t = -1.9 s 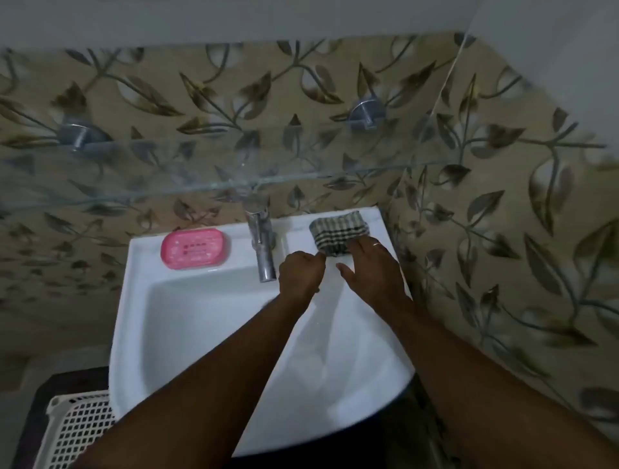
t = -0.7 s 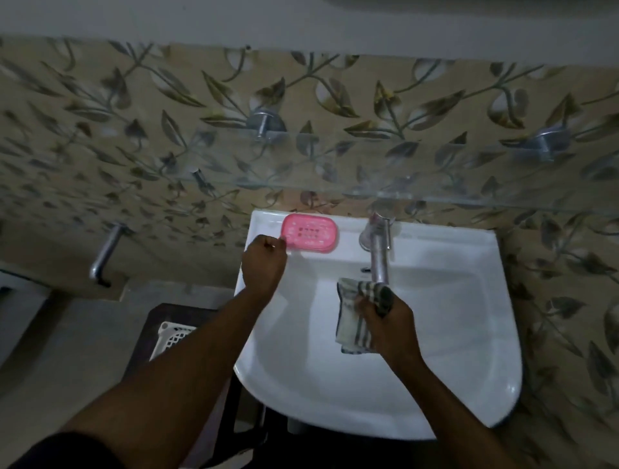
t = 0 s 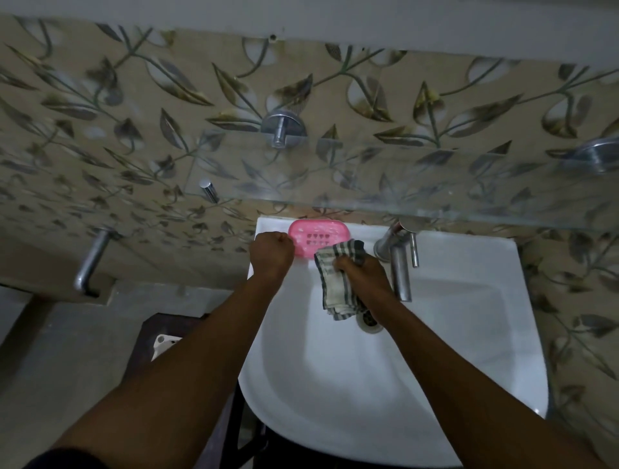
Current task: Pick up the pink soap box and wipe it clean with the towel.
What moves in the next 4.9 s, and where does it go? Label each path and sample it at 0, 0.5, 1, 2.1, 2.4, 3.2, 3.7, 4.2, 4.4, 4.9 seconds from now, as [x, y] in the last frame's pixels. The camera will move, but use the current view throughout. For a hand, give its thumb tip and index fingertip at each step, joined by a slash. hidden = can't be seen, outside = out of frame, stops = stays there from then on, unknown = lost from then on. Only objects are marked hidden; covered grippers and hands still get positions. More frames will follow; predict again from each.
pink soap box: [319, 238] [328, 245] [322, 302] [346, 333] [348, 336] [354, 358] [356, 341] [358, 336] [351, 326] [358, 323]
green and white striped towel: [338, 278] [352, 302] [370, 428] [373, 348] [375, 348] [371, 375] [376, 381] [374, 358] [373, 393] [396, 360]
left hand: [285, 239]/[293, 252] [290, 247]/[295, 244] [283, 284]/[333, 272] [316, 299]/[377, 300] [324, 301]/[382, 304] [345, 306]/[396, 330] [343, 298]/[390, 319] [344, 289]/[397, 316] [340, 284]/[387, 306] [329, 284]/[388, 296]
right hand: [335, 261]/[333, 263] [350, 284]/[346, 280] [360, 393]/[357, 382] [370, 347]/[376, 333] [369, 345]/[376, 323] [369, 371]/[360, 358] [370, 375]/[369, 366] [367, 352]/[367, 341] [367, 384]/[355, 362] [388, 357]/[402, 338]

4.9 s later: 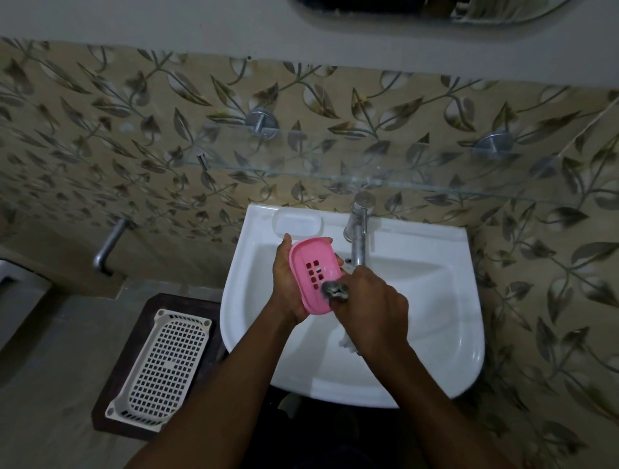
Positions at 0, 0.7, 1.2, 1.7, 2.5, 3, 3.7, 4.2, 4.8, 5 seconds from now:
pink soap box: [315, 275] [316, 276] [317, 279] [318, 279] [318, 279] [313, 279] [316, 274] [323, 263] [317, 270] [326, 275]
green and white striped towel: [335, 291] [340, 297] [335, 275] [336, 272] [338, 279] [333, 296] [364, 327] [358, 309] [363, 268] [349, 224]
left hand: [290, 237]/[334, 247] [291, 242]/[331, 243] [293, 248]/[332, 250] [294, 248]/[330, 248] [290, 248]/[330, 248] [285, 248]/[325, 251] [280, 230]/[333, 248] [296, 221]/[324, 240] [313, 236]/[331, 247] [327, 246]/[340, 258]
right hand: [327, 286]/[342, 277] [330, 290]/[351, 281] [329, 284]/[345, 268] [329, 273]/[343, 260] [333, 275]/[349, 270] [320, 290]/[337, 282] [353, 298]/[341, 307] [326, 309]/[354, 288] [342, 258]/[352, 241] [327, 223]/[336, 216]

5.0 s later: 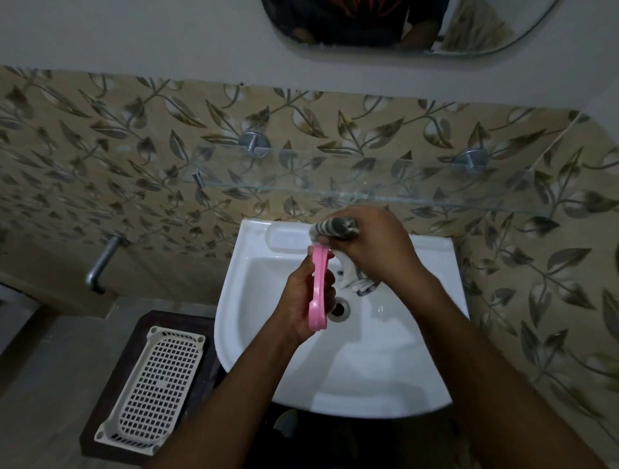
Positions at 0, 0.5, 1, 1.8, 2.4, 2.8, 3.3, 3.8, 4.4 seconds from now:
pink soap box: [318, 286] [301, 268] [308, 273] [316, 274] [316, 253] [315, 259] [316, 262] [321, 256] [311, 270]
green and white striped towel: [339, 236] [314, 316] [330, 272] [363, 268] [351, 267] [347, 279] [345, 278] [353, 267] [365, 255]
left hand: [319, 258]/[331, 269] [298, 244]/[315, 257] [301, 241]/[329, 261] [319, 276]/[329, 275] [315, 261]/[329, 250] [313, 266]/[322, 257] [310, 272]/[319, 270] [323, 273]/[334, 269] [306, 249]/[316, 280]
right hand: [317, 236]/[326, 229] [311, 311]/[301, 292] [307, 267]/[312, 258] [338, 241]/[343, 233] [340, 262]/[342, 235] [338, 278]/[339, 254] [335, 277]/[332, 257] [333, 247]/[351, 234] [342, 219]/[347, 216]

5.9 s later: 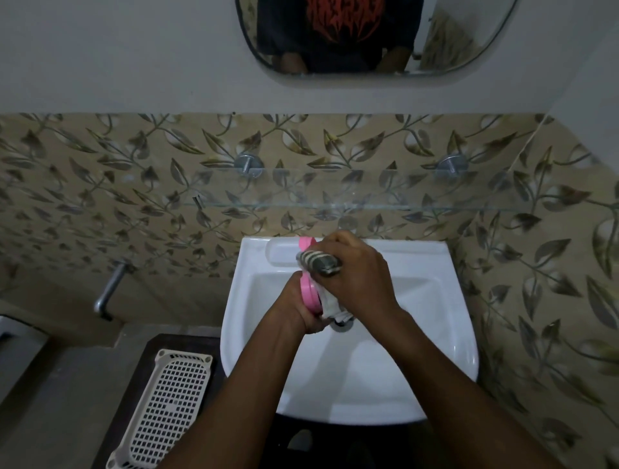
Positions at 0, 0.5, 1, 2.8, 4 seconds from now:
pink soap box: [308, 276] [304, 266] [299, 265] [289, 277] [314, 252]
green and white striped towel: [322, 270] [322, 260] [315, 282] [309, 280] [346, 279]
left hand: [301, 258]/[318, 264] [310, 257]/[322, 270] [308, 261]/[311, 279] [301, 252]/[309, 269] [303, 247]/[321, 249]
right hand: [303, 265]/[312, 254] [302, 251]/[311, 242] [306, 279]/[313, 274] [297, 274]/[292, 265] [337, 250]/[342, 240]

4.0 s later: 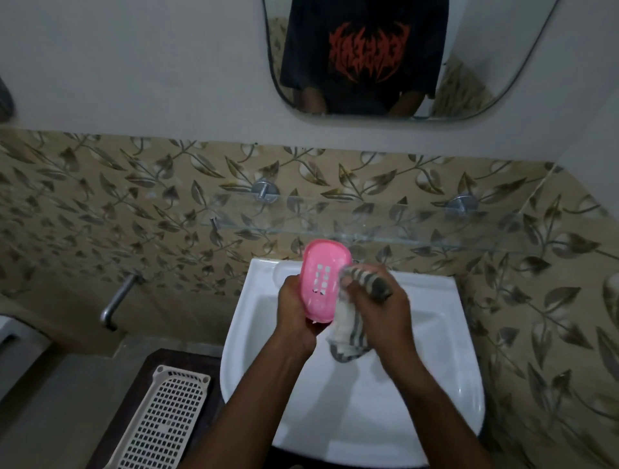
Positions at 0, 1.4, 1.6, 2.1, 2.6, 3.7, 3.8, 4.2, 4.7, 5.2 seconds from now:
pink soap box: [322, 280] [316, 314] [317, 301] [317, 302] [319, 299] [320, 298] [320, 297] [323, 300] [331, 305] [329, 303]
green and white striped towel: [352, 311] [320, 303] [320, 335] [326, 345] [343, 320] [352, 322] [338, 339] [346, 342] [350, 302] [348, 302]
left hand: [311, 275]/[328, 278] [310, 284]/[336, 286] [301, 282]/[327, 276] [298, 282]/[321, 281] [297, 274]/[323, 278] [290, 269]/[328, 272] [294, 267]/[329, 268] [296, 267]/[333, 273] [306, 274]/[340, 283] [302, 272]/[335, 279]
right hand: [345, 282]/[350, 272] [314, 299]/[311, 284] [316, 341]/[312, 319] [323, 348]/[312, 326] [333, 318]/[329, 303] [339, 318]/[344, 313] [326, 336]/[330, 325] [334, 334]/[339, 323] [347, 307]/[348, 292] [347, 307]/[351, 295]

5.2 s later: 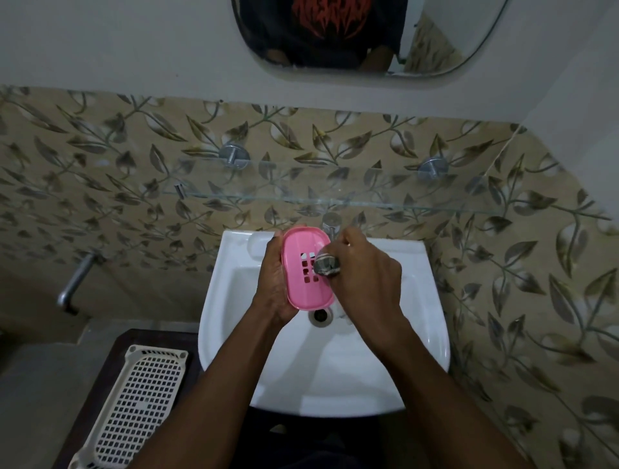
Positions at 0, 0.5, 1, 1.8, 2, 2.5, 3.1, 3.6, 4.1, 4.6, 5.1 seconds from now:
pink soap box: [308, 268] [308, 270] [311, 275] [312, 285] [319, 288] [323, 296] [324, 297] [309, 281] [368, 269] [394, 256] [389, 255]
green and white striped towel: [327, 265] [326, 294] [332, 280] [331, 281] [337, 273] [350, 294] [350, 298] [371, 344] [391, 324] [417, 294] [409, 286]
left hand: [279, 239]/[313, 244] [282, 242]/[316, 250] [284, 244]/[316, 251] [289, 249]/[317, 252] [302, 255]/[328, 268] [309, 258]/[325, 259] [318, 255]/[332, 254] [283, 247]/[307, 244] [330, 263]/[342, 264] [365, 255]/[366, 250] [364, 261]/[367, 258]
right hand: [326, 270]/[330, 258] [330, 307]/[327, 285] [329, 283]/[330, 271] [326, 270]/[334, 262] [339, 250]/[343, 251] [341, 264]/[353, 275] [340, 267]/[349, 281] [356, 311]/[365, 292] [395, 285]/[401, 293] [418, 265]/[420, 274] [404, 263]/[406, 270]

